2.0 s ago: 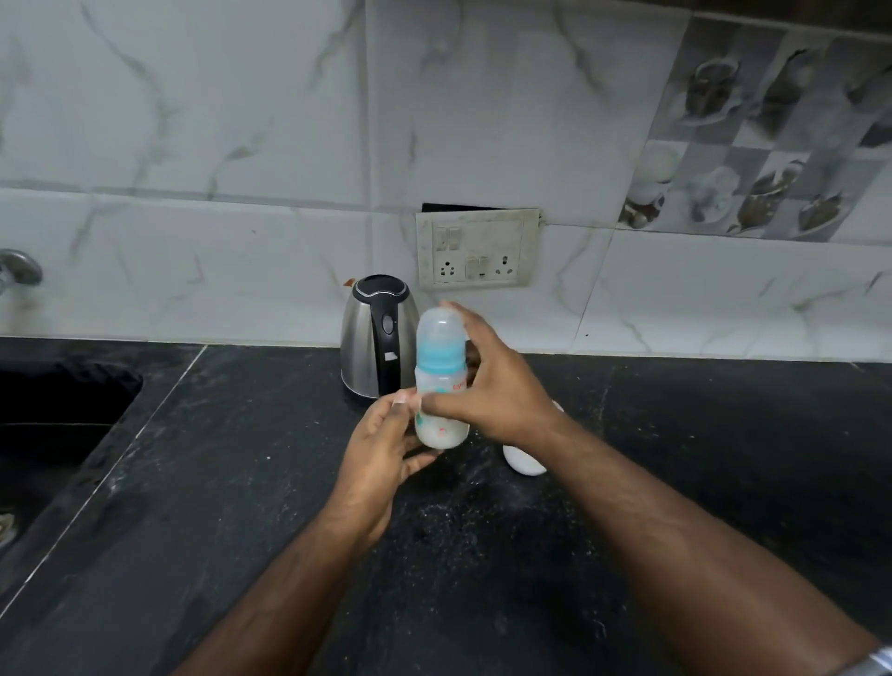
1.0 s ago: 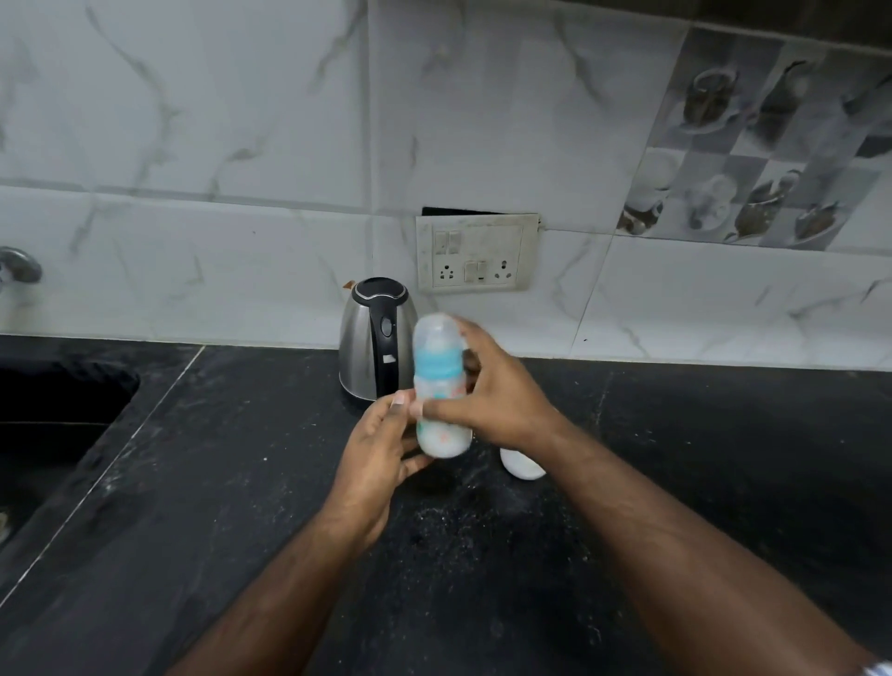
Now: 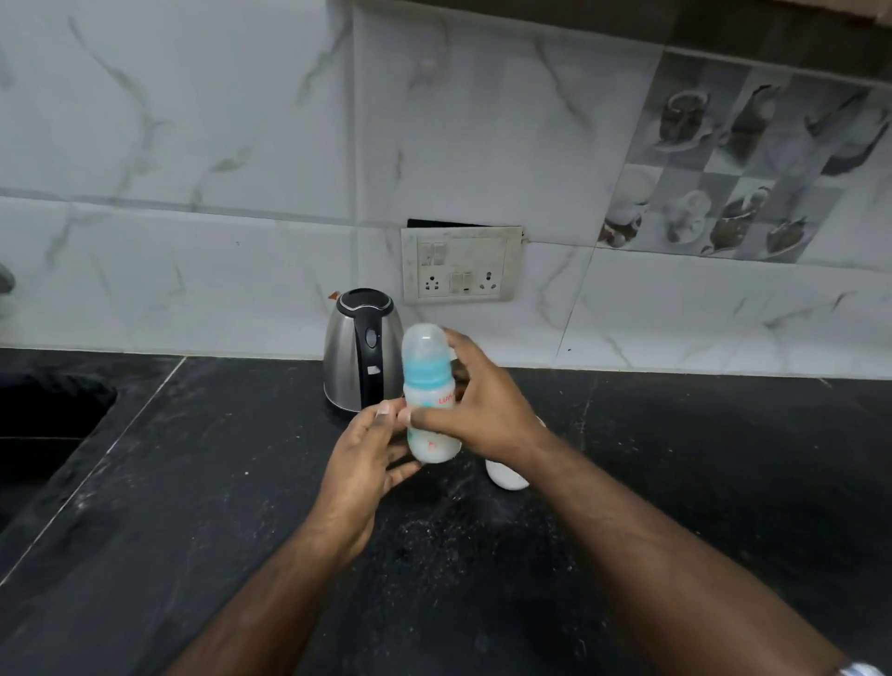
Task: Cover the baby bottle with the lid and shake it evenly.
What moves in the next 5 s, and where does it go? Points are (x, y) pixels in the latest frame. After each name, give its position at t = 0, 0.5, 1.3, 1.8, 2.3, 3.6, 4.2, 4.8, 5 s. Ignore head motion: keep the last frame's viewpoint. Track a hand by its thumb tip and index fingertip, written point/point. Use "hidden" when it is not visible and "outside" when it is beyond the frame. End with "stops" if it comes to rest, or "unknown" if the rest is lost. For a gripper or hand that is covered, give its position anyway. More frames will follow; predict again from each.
baby bottle with blue collar and clear cap: (431, 394) (429, 397) (437, 373) (409, 404) (419, 408) (423, 401) (449, 351) (398, 415) (394, 413)
left hand: (390, 403)/(412, 400) (387, 407)/(410, 402) (387, 408)/(408, 402) (411, 386)/(419, 374) (395, 375)/(430, 379) (362, 391)/(397, 398) (369, 393)/(399, 398) (387, 400)/(430, 420) (392, 402)/(434, 423)
right hand: (404, 408)/(428, 327) (404, 411)/(429, 332) (402, 398)/(441, 324) (411, 374)/(422, 319) (393, 424)/(425, 318) (397, 410)/(425, 308) (415, 375)/(474, 285) (389, 437)/(411, 343) (376, 432)/(402, 352)

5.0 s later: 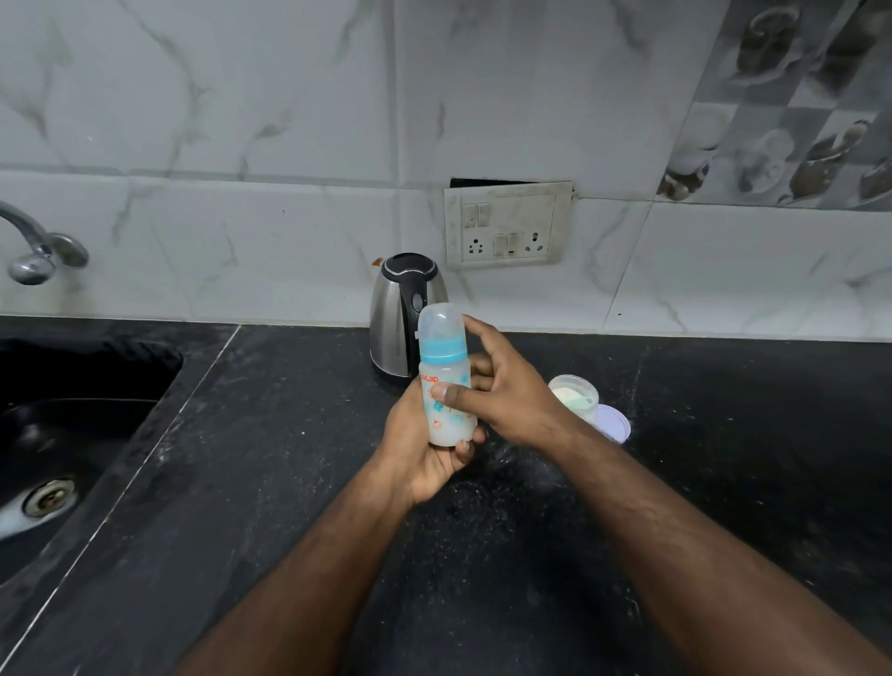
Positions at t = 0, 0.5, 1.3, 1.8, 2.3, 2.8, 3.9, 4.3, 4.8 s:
baby bottle with blue collar and clear cap: (446, 375) (463, 380) (474, 326) (465, 331) (466, 328) (466, 338) (463, 341) (467, 324) (469, 312)
left hand: (443, 364)/(485, 385) (450, 367)/(490, 404) (436, 363)/(451, 381) (419, 361)/(454, 376) (417, 361)/(459, 373) (421, 363)/(463, 375) (425, 361)/(467, 369) (425, 361)/(467, 372) (433, 363)/(470, 371)
right hand: (431, 392)/(452, 314) (428, 343)/(437, 317) (444, 312)/(483, 237) (439, 313)/(480, 239) (439, 308)/(485, 236) (436, 317)/(475, 244) (432, 328)/(469, 248) (435, 309)/(478, 232) (436, 304)/(481, 228)

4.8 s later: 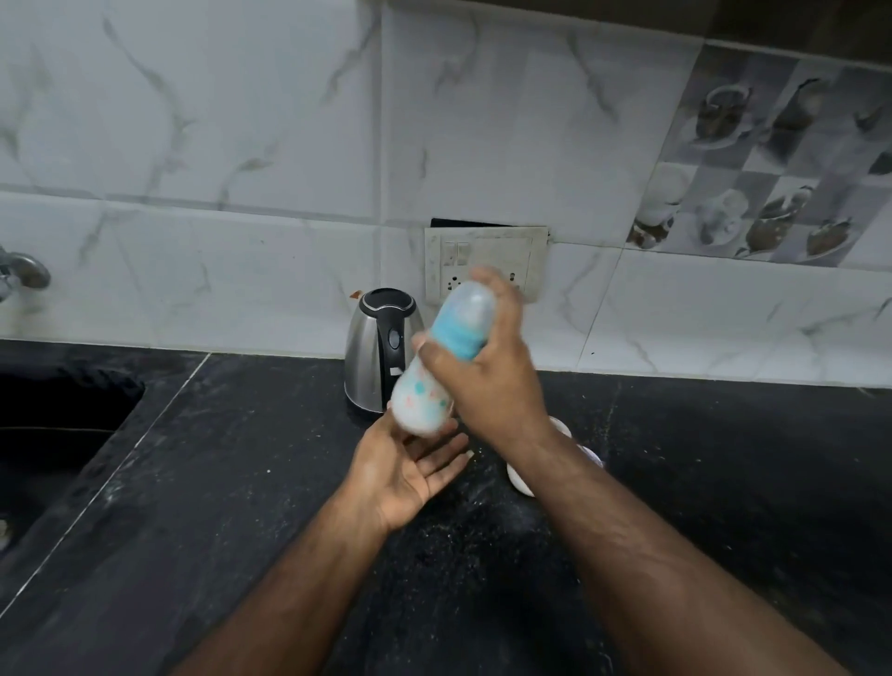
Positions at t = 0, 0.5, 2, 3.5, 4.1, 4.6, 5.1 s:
baby bottle with blue collar and clear cap: (443, 358) (445, 355) (449, 382) (453, 361) (466, 356) (462, 352) (492, 337)
left hand: (407, 403)/(444, 411) (403, 402)/(442, 411) (430, 396)/(458, 408) (418, 376)/(461, 394) (403, 395)/(435, 411) stops
right hand: (411, 348)/(457, 276) (411, 348)/(461, 275) (429, 351)/(465, 285) (420, 409)/(466, 296) (429, 367)/(448, 348) (422, 367)/(457, 314) (487, 296)/(475, 312)

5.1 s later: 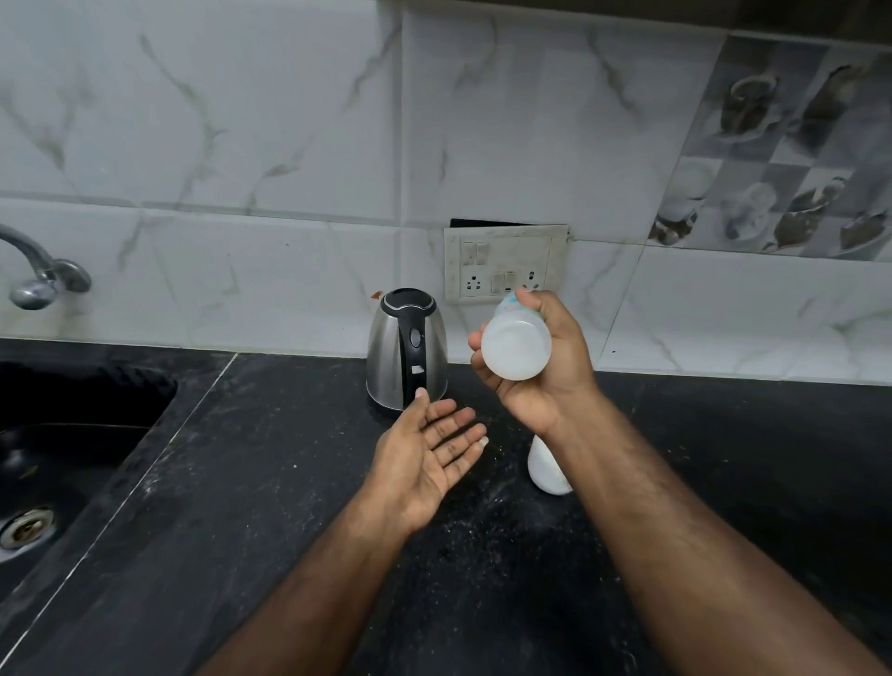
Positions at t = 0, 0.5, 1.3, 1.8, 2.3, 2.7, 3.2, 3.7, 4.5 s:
baby bottle with blue collar and clear cap: (514, 334) (524, 263) (485, 325) (502, 315) (519, 311) (494, 348) (510, 323) (505, 343) (466, 416)
left hand: (427, 392)/(460, 406) (427, 390)/(460, 406) (420, 389)/(463, 399) (423, 389)/(466, 400) (426, 391)/(468, 403) (431, 387)/(471, 395) (429, 388)/(470, 399) (421, 402)/(458, 414) (406, 450)/(430, 463)
right hand: (509, 294)/(496, 310) (499, 242)/(584, 177) (443, 342)/(525, 237) (447, 347)/(538, 244) (455, 345)/(548, 246) (445, 369)/(516, 268) (461, 351)/(544, 258) (469, 355)/(541, 276) (457, 432)/(473, 385)

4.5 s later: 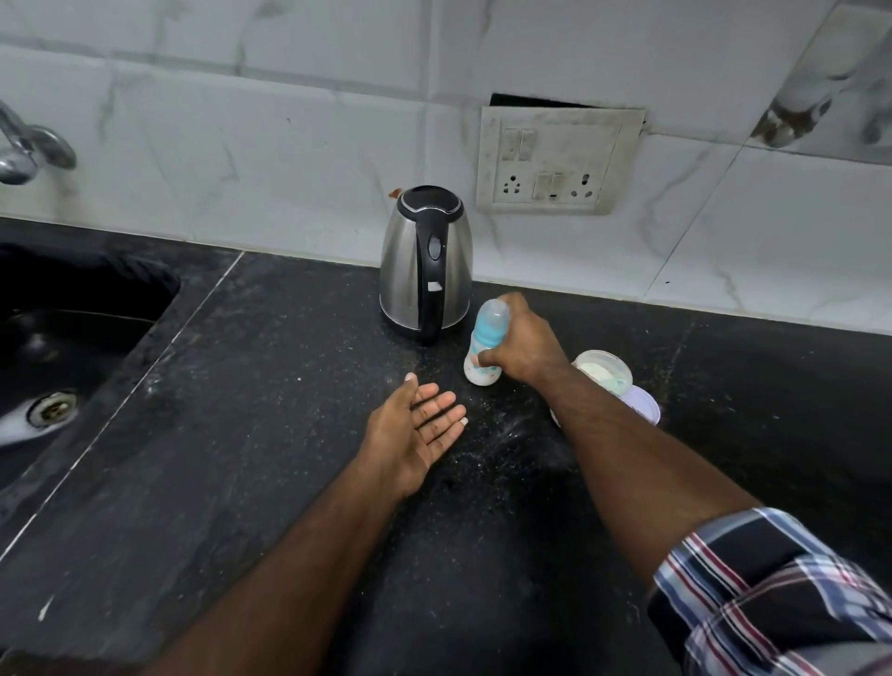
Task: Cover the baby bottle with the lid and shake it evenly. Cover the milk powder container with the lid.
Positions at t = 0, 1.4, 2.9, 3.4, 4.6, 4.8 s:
clear jar of milk powder: (594, 383) (594, 383) (594, 383) (590, 399) (537, 377) (531, 376)
lavender jar lid: (638, 407) (638, 407) (625, 394) (618, 362) (555, 321) (558, 329)
left hand: (416, 376)/(441, 392) (571, 433)/(553, 406) (596, 394)/(591, 393) (605, 437)/(539, 369) (558, 409)/(513, 328) (551, 414)/(506, 327)
right hand: (474, 361)/(498, 309) (667, 397)/(653, 384) (617, 417)/(618, 364) (603, 395)/(610, 330) (573, 353)/(519, 296) (558, 353)/(511, 297)

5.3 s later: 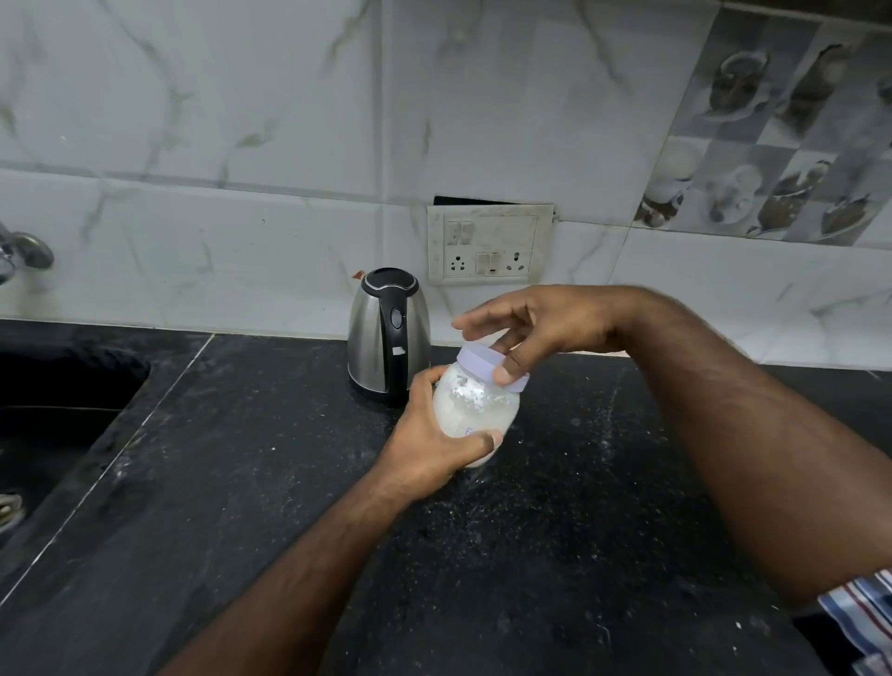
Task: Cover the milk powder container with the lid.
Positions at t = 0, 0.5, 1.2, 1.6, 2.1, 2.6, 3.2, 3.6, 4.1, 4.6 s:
clear jar of milk powder: (475, 407) (475, 401) (470, 400) (463, 393) (477, 395) (486, 397) (498, 400) (519, 440) (509, 381) (497, 373)
lavender jar lid: (492, 365) (488, 349) (478, 345) (459, 334) (478, 339) (486, 342) (494, 346) (527, 393) (515, 354) (501, 348)
left hand: (492, 436)/(453, 370) (496, 422)/(453, 360) (448, 364)/(462, 363) (454, 361)/(469, 362) (501, 396)/(475, 365) (514, 422)/(478, 364) (523, 420)/(485, 361) (506, 450)/(481, 406) (489, 456)/(469, 425) (487, 455)/(462, 423)
right hand: (494, 381)/(459, 340) (463, 355)/(460, 335) (456, 329)/(448, 317) (444, 333)/(433, 298) (446, 320)/(441, 324) (450, 333)/(456, 325) (455, 330)/(469, 309) (501, 417)/(521, 379) (498, 376)/(521, 339) (488, 373)/(510, 333)

